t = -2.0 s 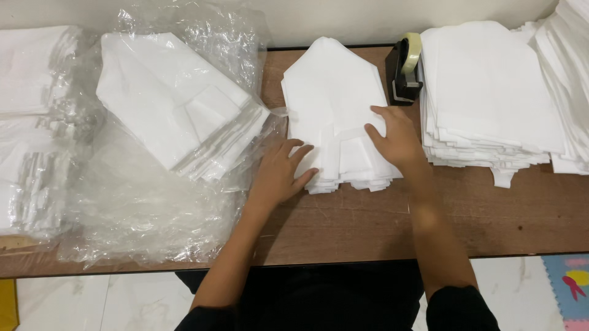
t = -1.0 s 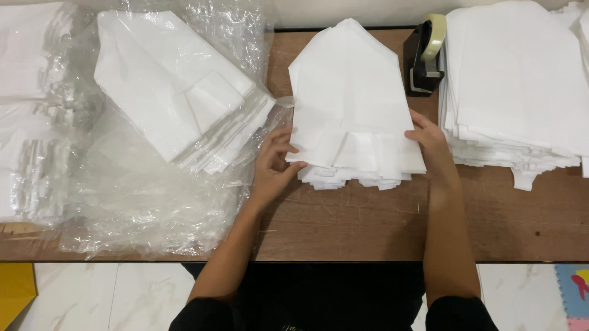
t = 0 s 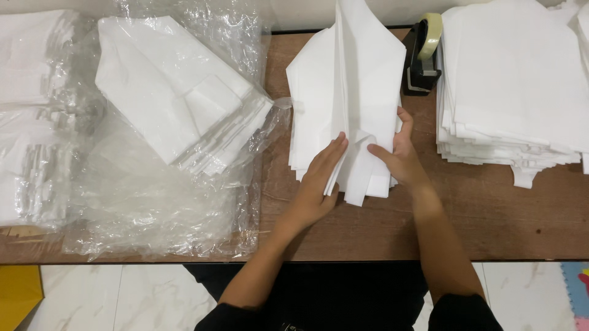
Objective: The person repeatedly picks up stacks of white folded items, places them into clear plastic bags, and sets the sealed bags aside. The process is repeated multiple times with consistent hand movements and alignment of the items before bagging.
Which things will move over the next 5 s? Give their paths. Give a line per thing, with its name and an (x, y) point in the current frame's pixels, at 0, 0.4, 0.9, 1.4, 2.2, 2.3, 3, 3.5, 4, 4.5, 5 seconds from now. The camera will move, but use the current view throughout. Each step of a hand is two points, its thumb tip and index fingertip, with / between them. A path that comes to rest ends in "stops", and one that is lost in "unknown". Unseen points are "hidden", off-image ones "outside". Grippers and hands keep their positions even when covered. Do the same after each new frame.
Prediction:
bunch of white fabric bags: (363, 106) (353, 117) (361, 121) (362, 117) (322, 201) (318, 201) (319, 207) (317, 211) (363, 199) (299, 211) (268, 192)
clear plastic packing bag: (189, 97) (189, 97) (189, 97) (189, 97) (189, 97) (189, 97) (189, 97) (189, 97) (186, 99) (184, 96) (174, 103)
left hand: (331, 183)/(347, 139) (318, 173)/(314, 134) (352, 210)/(371, 178) (333, 177)/(313, 144) (300, 157)/(286, 150) (279, 143)/(277, 149) (202, 142)/(237, 130) (176, 147)/(228, 135) (222, 162)/(211, 151) (200, 147)/(195, 143) (179, 147)/(175, 144)
right hand: (372, 144)/(394, 108) (354, 146)/(385, 118) (370, 135)/(375, 117) (366, 154)/(376, 116) (328, 205)/(313, 165) (328, 206)/(312, 173) (332, 208)/(311, 186) (334, 211)/(312, 193) (378, 204)/(371, 199) (294, 205)/(273, 167) (274, 200)/(254, 161)

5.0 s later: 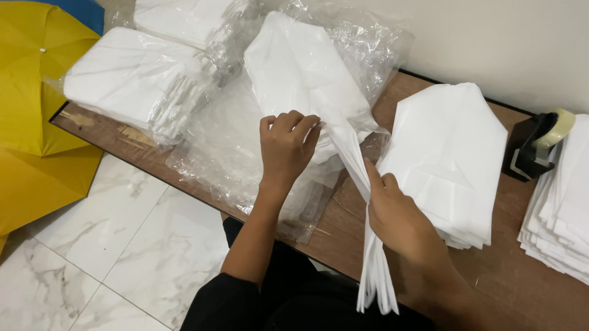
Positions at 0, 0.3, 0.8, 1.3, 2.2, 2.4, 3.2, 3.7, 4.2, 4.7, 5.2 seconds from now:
bunch of white fabric bags: (364, 195) (341, 169) (346, 161) (358, 173) (325, 124) (318, 111) (303, 80) (308, 79) (303, 79) stops
bunch of white fabric bags: (445, 164) (445, 164) (445, 164) (445, 164) (445, 164) (445, 164) (445, 164) (445, 164) (445, 164) (459, 157) (459, 158)
left hand: (315, 125)/(317, 120) (325, 146)/(323, 141) (363, 210)/(341, 191) (324, 203)/(347, 194) (308, 176)/(331, 169) (328, 169)/(338, 168) (338, 165)/(313, 145) (355, 157)/(353, 150) (339, 155)/(329, 132) (382, 188)/(377, 189) (387, 187)/(387, 189)
right hand: (378, 202)/(370, 163) (343, 173)/(344, 147) (340, 144)/(361, 127) (388, 152)/(384, 129) (372, 154)/(382, 135) (367, 142)/(371, 140) (338, 122)/(353, 116) (334, 124)/(358, 119) (375, 175)/(369, 159) (393, 212)/(396, 196) (401, 196)/(395, 190)

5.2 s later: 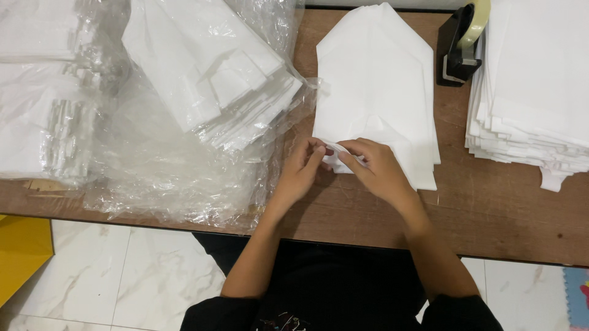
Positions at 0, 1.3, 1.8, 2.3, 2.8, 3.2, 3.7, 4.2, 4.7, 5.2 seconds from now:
bunch of white fabric bags: (375, 94) (375, 90) (361, 103) (369, 105) (371, 118) (389, 111) (353, 192) (287, 168) (252, 144) (252, 134)
left hand: (322, 146)/(325, 147) (326, 145)/(329, 119) (316, 141)/(319, 131) (327, 160)/(325, 128) (333, 198)/(334, 133) (370, 210)/(367, 209) (226, 111)/(228, 115) (224, 103)/(218, 99) (236, 114)/(233, 109) (303, 183)/(271, 161)
right hand: (335, 152)/(331, 146) (350, 138)/(344, 120) (334, 174)/(330, 167) (408, 136)/(433, 121) (405, 142)/(416, 102) (390, 142)/(405, 112) (387, 214)/(373, 173) (326, 196)/(309, 154) (279, 161)/(264, 120) (261, 120)/(264, 100)

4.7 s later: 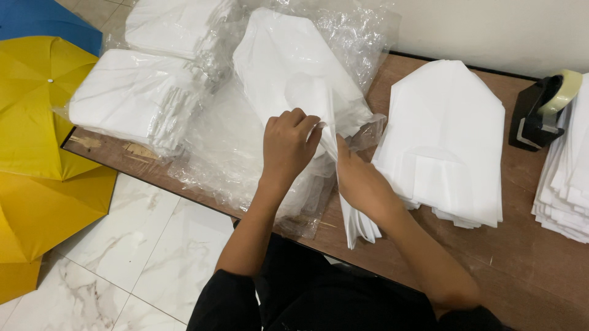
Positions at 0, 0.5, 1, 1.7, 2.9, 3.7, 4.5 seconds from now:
bunch of white fabric bags: (333, 152) (334, 145) (335, 144) (307, 93) (294, 69) (290, 68) (286, 83)
clear plastic packing bag: (304, 85) (302, 83) (302, 83) (302, 83) (303, 81) (300, 79) (295, 96)
left hand: (318, 126)/(317, 121) (365, 198)/(334, 174) (310, 188)/(325, 191) (305, 162)/(312, 156) (319, 144)/(319, 141) (302, 103)/(304, 96) (277, 161)/(252, 143)
right hand: (346, 175)/(340, 137) (339, 135)/(343, 121) (389, 114)/(377, 116) (356, 135)/(358, 139) (314, 108)/(322, 116) (289, 118)/(295, 106) (294, 160)/(272, 125)

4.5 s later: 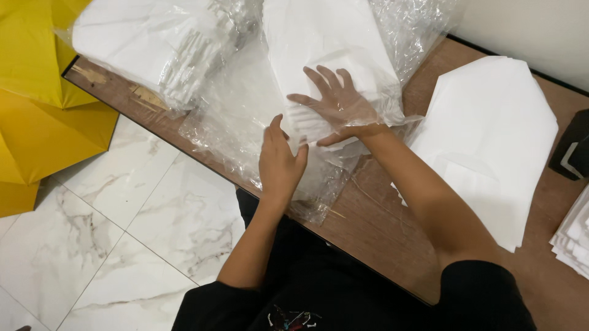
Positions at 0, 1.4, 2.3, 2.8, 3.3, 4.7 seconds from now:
bunch of white fabric bags: (327, 51) (324, 43) (324, 37) (328, 44) (329, 45) (338, 45)
clear plastic packing bag: (333, 69) (331, 63) (331, 56) (335, 61) (333, 62) (343, 62)
left hand: (302, 142)/(277, 116) (340, 158)/(345, 158) (336, 159)/(343, 151) (340, 157)/(336, 145) (340, 157)/(339, 140) (422, 211)/(437, 182)
right hand: (317, 141)/(300, 96) (312, 114)/(307, 96) (356, 82)/(334, 83) (320, 132)/(312, 99) (326, 126)/(335, 88) (451, 203)/(472, 175)

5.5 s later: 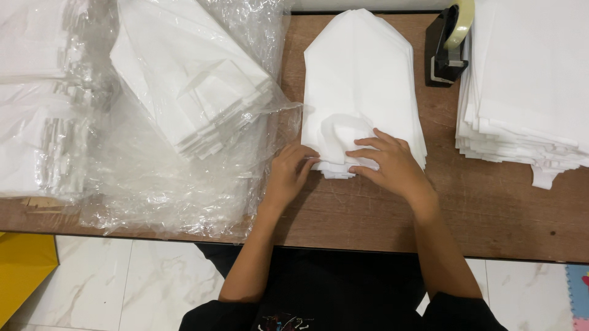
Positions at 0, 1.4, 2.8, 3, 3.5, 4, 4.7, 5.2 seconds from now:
bunch of white fabric bags: (361, 94) (356, 101) (401, 115) (411, 104) (409, 122) (343, 213) (272, 167) (259, 147)
clear plastic packing bag: (201, 83) (201, 83) (201, 83) (201, 83) (201, 83) (201, 83) (191, 83) (178, 86)
left hand: (317, 158)/(317, 157) (306, 158)/(312, 154) (367, 227)/(389, 225) (363, 221)/(369, 185) (351, 215)/(343, 173) (248, 152)/(229, 140) (218, 137)/(216, 136) (262, 205)/(242, 197)
right hand: (350, 169)/(350, 158) (395, 152)/(412, 138) (386, 147)/(420, 122) (380, 152)/(401, 135) (395, 155)/(417, 130) (339, 220)/(335, 185) (273, 184)/(264, 152) (227, 147)/(225, 114)

